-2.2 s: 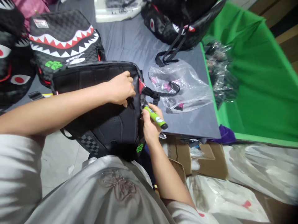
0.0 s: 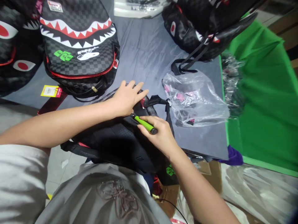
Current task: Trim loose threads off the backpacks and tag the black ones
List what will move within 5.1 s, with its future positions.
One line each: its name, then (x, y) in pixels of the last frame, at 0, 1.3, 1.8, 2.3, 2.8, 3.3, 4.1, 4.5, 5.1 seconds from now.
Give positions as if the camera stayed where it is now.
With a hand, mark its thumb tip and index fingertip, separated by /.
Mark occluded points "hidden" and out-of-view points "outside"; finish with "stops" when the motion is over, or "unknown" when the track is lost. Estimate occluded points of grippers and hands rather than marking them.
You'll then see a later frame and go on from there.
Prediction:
green wand lighter: (145, 124) (142, 124) (143, 123) (132, 123) (132, 123) (122, 120) (115, 119) stops
left hand: (135, 112)/(149, 92) (135, 111)/(150, 91) (135, 110)/(149, 91) (121, 114)/(141, 83) (114, 105)/(136, 83) (108, 105)/(132, 82) (106, 103)/(129, 83) stops
right hand: (139, 125)/(137, 120) (138, 124)/(134, 118) (139, 124)/(134, 118) (127, 122)/(124, 115) (127, 124)/(125, 117) (117, 119)/(115, 111) (112, 120)/(108, 112) stops

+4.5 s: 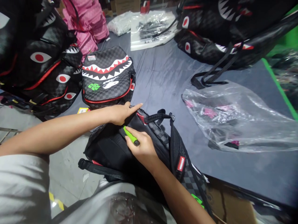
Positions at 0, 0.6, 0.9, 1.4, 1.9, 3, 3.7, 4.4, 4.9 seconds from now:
green wand lighter: (131, 136) (132, 137) (131, 137) (132, 137) (131, 136) hidden (149, 136) (126, 129) (186, 177)
small pink and black tag: (233, 144) (233, 144) (233, 144) (233, 144) (233, 144) hidden (139, 133) hidden hidden
left hand: (123, 122)/(143, 104) (123, 121)/(143, 104) (123, 121)/(143, 104) (123, 121)/(143, 104) (122, 121)/(142, 104) (128, 121)/(146, 104) (129, 127)/(134, 104) (118, 134)/(116, 118) (120, 139)/(121, 128)

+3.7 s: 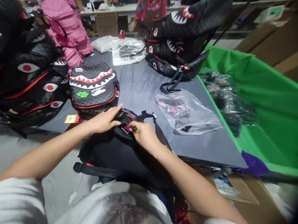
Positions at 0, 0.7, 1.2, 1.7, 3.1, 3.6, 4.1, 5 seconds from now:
black checkered shark backpack: (123, 151) (122, 148) (127, 150) outside (142, 69) stops
black checkered shark backpack: (93, 89) (93, 89) (93, 89) (93, 89) (96, 110) (123, 149) (134, 137) (138, 139)
green wand lighter: (135, 129) (116, 127) (164, 155) (229, 91) (168, 144) (181, 162) (165, 156) (154, 151)
left hand: (118, 124)/(121, 105) (109, 132)/(107, 119) (113, 134)/(112, 126) unknown
right hand: (134, 129)/(128, 128) (116, 127)/(112, 125) (162, 157)/(160, 158) (203, 102)/(192, 82) (161, 140)/(159, 136) (145, 158)/(146, 152) unknown

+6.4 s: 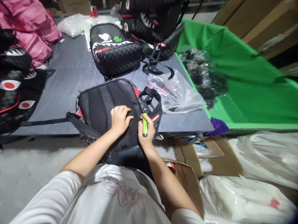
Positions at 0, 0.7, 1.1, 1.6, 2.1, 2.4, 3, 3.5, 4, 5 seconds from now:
black checkered shark backpack: (115, 121) (119, 120) (112, 120) (105, 121) (109, 123) (104, 121) (102, 118) (101, 117) (102, 117) (110, 130)
green wand lighter: (145, 124) (148, 123) (147, 125) (139, 129) (156, 129) (150, 114) (147, 114) (145, 111) (145, 110) (145, 120)
left hand: (134, 116)/(132, 111) (45, 153)/(43, 143) (131, 109)/(133, 105) (131, 114)/(124, 111) (129, 118)/(127, 110) (131, 119)/(128, 114) (130, 119)/(128, 117) (130, 119)/(127, 117) (130, 120)/(128, 118) (120, 116)/(120, 109)
right hand: (141, 123)/(144, 116) (142, 122)/(145, 113) (142, 124)/(142, 115) (134, 134)/(136, 124) (146, 121)/(147, 117) (138, 110)/(139, 113) (135, 111)/(136, 114) (134, 109)/(136, 114) (133, 108)/(135, 114) (135, 114)/(139, 106)

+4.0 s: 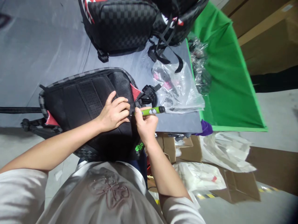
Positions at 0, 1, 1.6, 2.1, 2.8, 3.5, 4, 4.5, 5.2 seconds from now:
black checkered shark backpack: (92, 112) (104, 133) (115, 156) (113, 138) (111, 135) (111, 134) (110, 134) (109, 134) (113, 134)
green wand lighter: (151, 111) (153, 128) (137, 154) (137, 147) (130, 126) (128, 125) (126, 124) (127, 124) (123, 124)
left hand: (130, 119)/(126, 116) (118, 115)/(119, 106) (115, 120)/(128, 102) (117, 122)/(140, 99) (122, 114)/(138, 91) (121, 112)/(130, 83) (120, 112)/(129, 85) (119, 112)/(128, 85) (115, 113)/(127, 85)
right hand: (137, 107)/(137, 114) (142, 119)/(148, 107) (123, 138)/(118, 134) (126, 143)/(125, 127) (125, 126)/(121, 122) (123, 125)/(118, 120) (124, 125)/(115, 122) (123, 125)/(116, 121) (121, 125)/(115, 118)

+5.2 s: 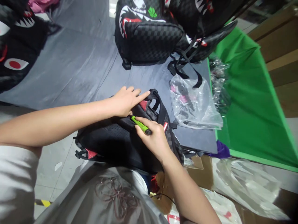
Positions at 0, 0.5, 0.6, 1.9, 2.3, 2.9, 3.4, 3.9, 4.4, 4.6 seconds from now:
black checkered shark backpack: (128, 134) (129, 140) (129, 140) (125, 136) stops
green wand lighter: (141, 125) (133, 125) (132, 125) (122, 121) (122, 120) (124, 122) (122, 121) stops
left hand: (133, 115)/(150, 91) (117, 114)/(138, 92) (116, 113)/(138, 92) (111, 109)/(126, 89) stops
right hand: (139, 126)/(134, 119) (128, 126)/(124, 118) (128, 126)/(125, 119) (119, 122)/(114, 115) (119, 122)/(115, 115) (120, 122)/(116, 115) (120, 122)/(115, 115) (119, 121)/(114, 114) stops

